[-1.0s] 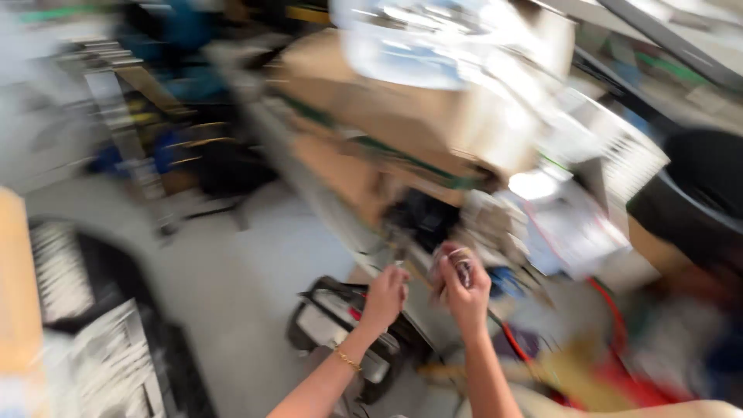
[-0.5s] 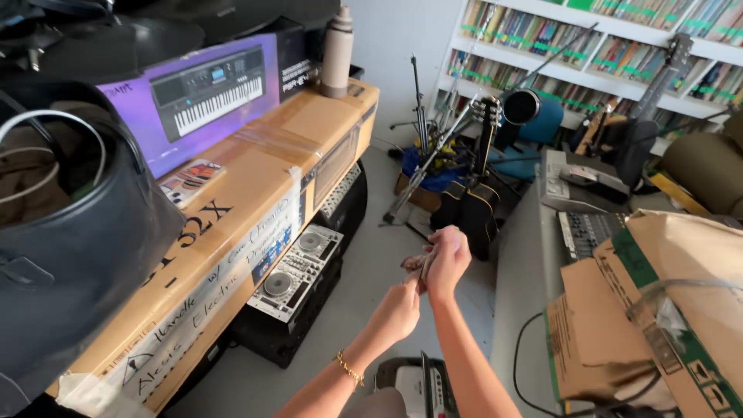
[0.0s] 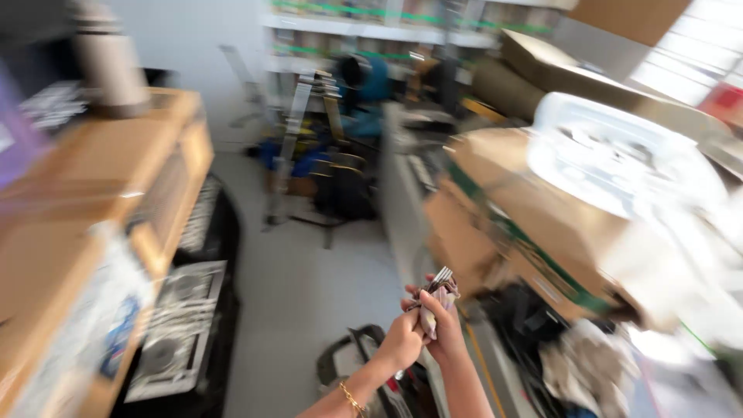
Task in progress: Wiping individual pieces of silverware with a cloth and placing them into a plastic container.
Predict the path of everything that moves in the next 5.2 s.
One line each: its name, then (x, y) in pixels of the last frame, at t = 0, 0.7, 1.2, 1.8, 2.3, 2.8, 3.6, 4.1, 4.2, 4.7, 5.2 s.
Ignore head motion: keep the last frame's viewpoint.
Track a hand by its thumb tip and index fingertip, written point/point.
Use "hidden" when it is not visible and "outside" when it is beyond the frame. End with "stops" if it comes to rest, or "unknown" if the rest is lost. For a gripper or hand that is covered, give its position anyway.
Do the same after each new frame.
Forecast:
small purple and white cloth: (434, 311) outside outside (646, 242) outside outside outside outside outside outside outside
metal fork: (437, 286) outside outside hidden hidden hidden hidden hidden hidden hidden hidden
left hand: (427, 321)/(436, 326) outside outside (508, 355)/(517, 364) outside outside outside outside outside outside outside
right hand: (425, 297)/(429, 278) outside outside (668, 200)/(654, 205) outside outside outside outside outside outside outside

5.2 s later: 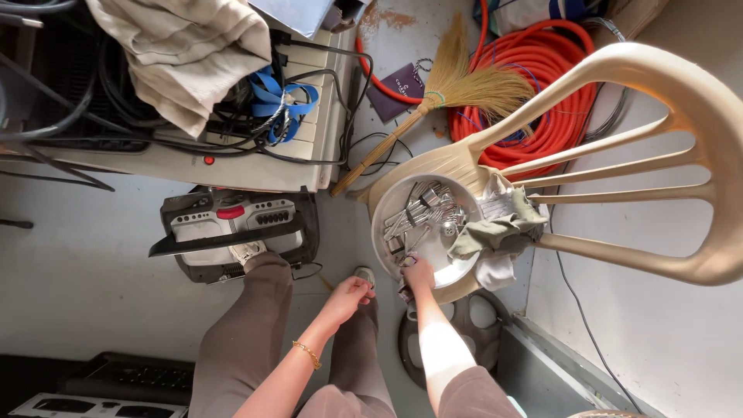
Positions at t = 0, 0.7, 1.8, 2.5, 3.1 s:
small purple and white cloth: (406, 282) (400, 222) (259, 161) outside outside
metal piece of silverware: (413, 248) (343, 193) (250, 204) hidden hidden
left hand: (364, 285)/(370, 285) (346, 211)/(353, 225) (240, 238)/(266, 249) (207, 238)/(222, 227) (66, 191)/(120, 213)
right hand: (400, 271)/(411, 262) (422, 196)/(411, 193) (246, 151)/(239, 147) outside unknown

